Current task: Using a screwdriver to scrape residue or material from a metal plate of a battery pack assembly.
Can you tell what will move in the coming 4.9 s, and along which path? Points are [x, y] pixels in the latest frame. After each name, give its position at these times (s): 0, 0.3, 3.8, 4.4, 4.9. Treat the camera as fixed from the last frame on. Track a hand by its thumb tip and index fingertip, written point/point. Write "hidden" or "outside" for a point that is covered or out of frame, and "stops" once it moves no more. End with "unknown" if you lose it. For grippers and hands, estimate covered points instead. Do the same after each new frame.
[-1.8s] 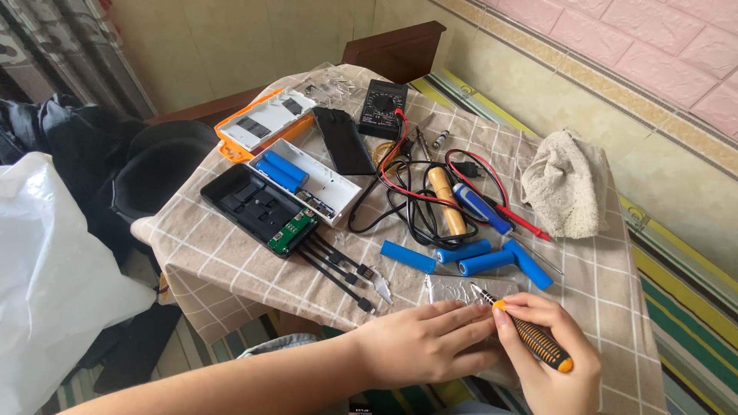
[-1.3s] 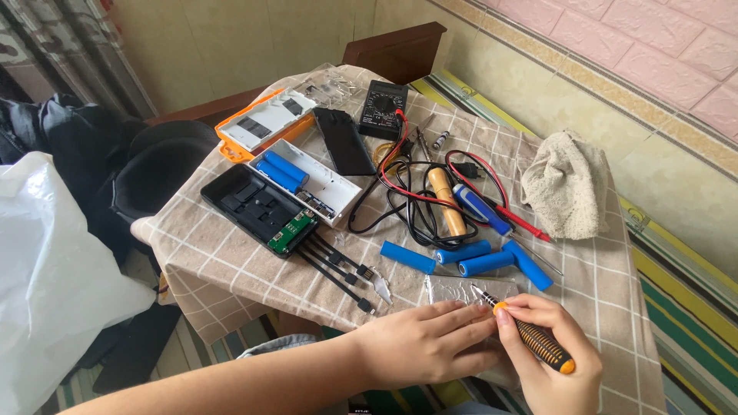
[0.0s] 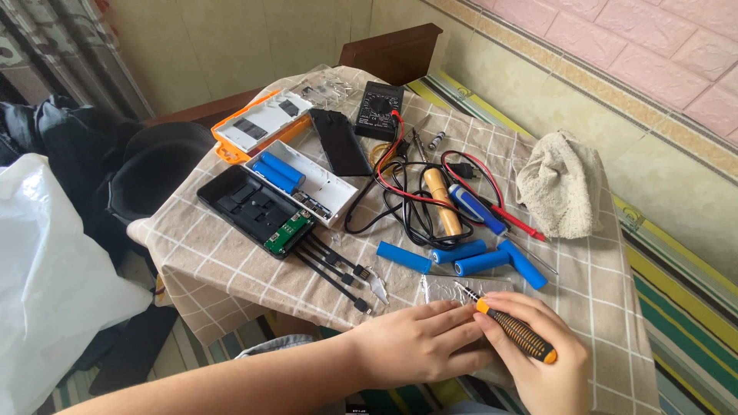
orange and black screwdriver: [510, 326] [525, 330] hidden hidden [412, 414]
right hand: [481, 317]/[484, 300] [495, 322]/[497, 308] unknown

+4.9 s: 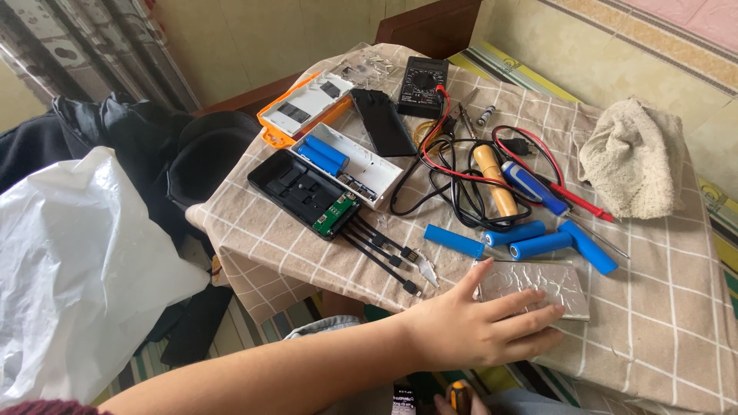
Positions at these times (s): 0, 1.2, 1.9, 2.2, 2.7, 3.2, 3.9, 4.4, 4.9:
orange and black screwdriver: [459, 398] hidden [648, 284] [652, 282] [650, 283] [652, 284] [652, 285] [664, 292] [668, 293]

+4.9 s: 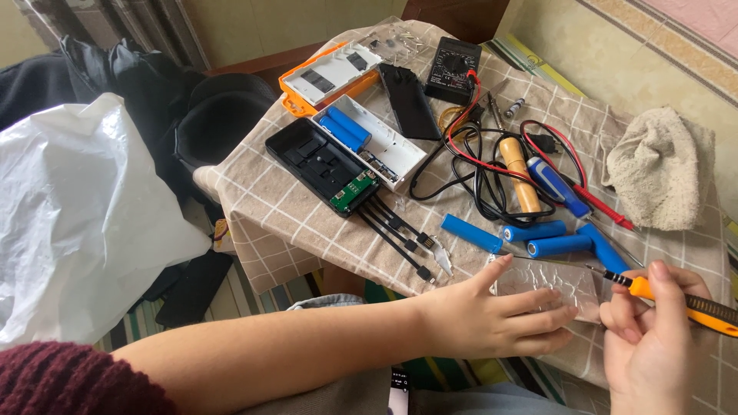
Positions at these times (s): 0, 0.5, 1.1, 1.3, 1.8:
orange and black screwdriver: [687, 305] [664, 306] [663, 308] [663, 308] [651, 307]
right hand: [659, 268]/[659, 278] [680, 271]/[654, 295] [684, 273]/[653, 303] [686, 273]/[651, 302] [660, 268]/[653, 295]

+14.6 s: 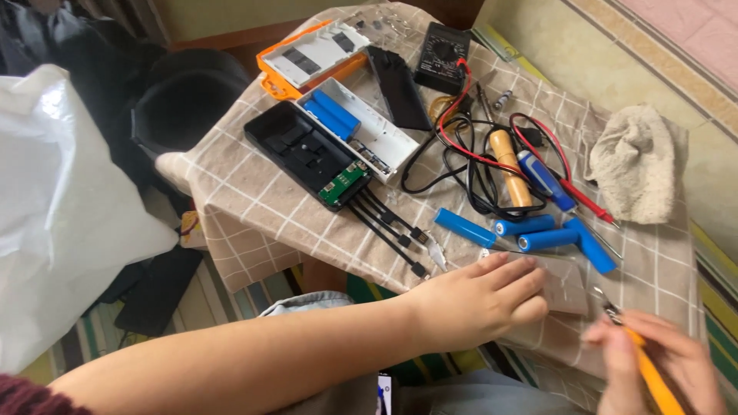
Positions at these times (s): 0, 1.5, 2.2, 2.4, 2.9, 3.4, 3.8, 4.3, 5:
orange and black screwdriver: [646, 365] [612, 353] [612, 362] [606, 362] [600, 361] [601, 359] [603, 362] [599, 360] [605, 356]
right hand: [616, 338]/[614, 325] [576, 307]/[582, 313] [562, 325]/[583, 327] [559, 325]/[577, 325] [554, 323]/[569, 323] [558, 322]/[573, 323] [556, 325]/[568, 324] [553, 322]/[563, 322] [557, 321]/[569, 321]

